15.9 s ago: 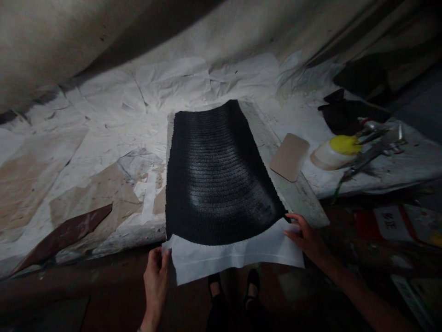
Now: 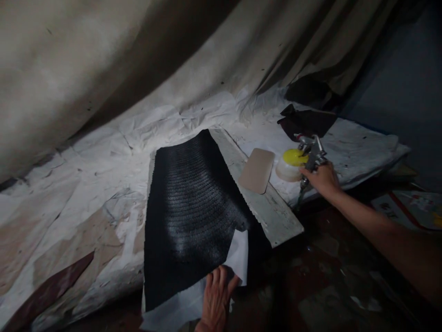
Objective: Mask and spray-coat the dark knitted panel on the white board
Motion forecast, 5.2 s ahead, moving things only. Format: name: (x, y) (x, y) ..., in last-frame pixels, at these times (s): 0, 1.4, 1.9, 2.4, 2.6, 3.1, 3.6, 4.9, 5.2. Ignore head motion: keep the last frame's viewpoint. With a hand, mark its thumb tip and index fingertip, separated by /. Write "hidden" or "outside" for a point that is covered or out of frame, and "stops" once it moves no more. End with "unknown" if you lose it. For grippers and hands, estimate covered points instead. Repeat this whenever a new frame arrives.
white masking paper sheet: (202, 293) (220, 277) (199, 296) (195, 298) (194, 300) (198, 295) (198, 297) (202, 291) (203, 291)
spray gun with yellow-lidded cup: hidden (302, 160) (279, 197) stops
left hand: (228, 287)/(235, 276) (228, 286)/(236, 277) (230, 288)/(235, 279) (225, 290)/(233, 276) (224, 287)/(236, 270) (225, 285)/(235, 264) (233, 289)/(238, 267) (243, 287)/(241, 269) (243, 287)/(241, 268)

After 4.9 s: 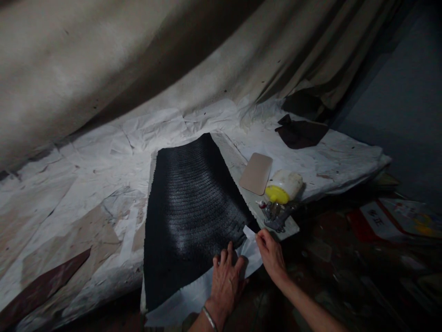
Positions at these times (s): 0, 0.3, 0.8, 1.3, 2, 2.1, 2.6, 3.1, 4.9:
white masking paper sheet: (206, 284) (207, 284) (207, 285) (207, 285) (210, 287) (210, 286) (202, 291) (202, 272) hidden
left hand: (245, 281)/(243, 263) (245, 281)/(243, 263) (245, 281)/(244, 263) (246, 280)/(244, 263) (244, 270)/(246, 261) (246, 266)/(246, 261) (228, 267)/(235, 263) (195, 260)/(197, 261) unknown
right hand: (257, 236)/(258, 241) (264, 241)/(264, 246) (267, 247)/(263, 243) (268, 254)/(265, 249) (260, 256)/(253, 258) (254, 263)/(249, 262) (247, 260)/(243, 251) (245, 257)/(238, 244) unknown

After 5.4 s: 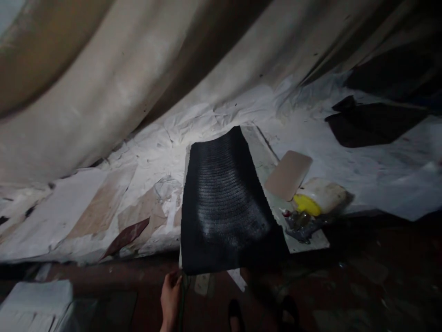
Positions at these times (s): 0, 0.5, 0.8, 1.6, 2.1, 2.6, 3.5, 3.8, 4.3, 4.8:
left hand: (180, 275)/(176, 273) (182, 249)/(181, 240) (181, 247)/(183, 242) (179, 246)/(182, 239) (178, 246)/(180, 241) (186, 239)/(192, 232) (185, 238)/(192, 233) (186, 237)/(193, 235) (186, 238)/(191, 234) (176, 243)/(181, 237)

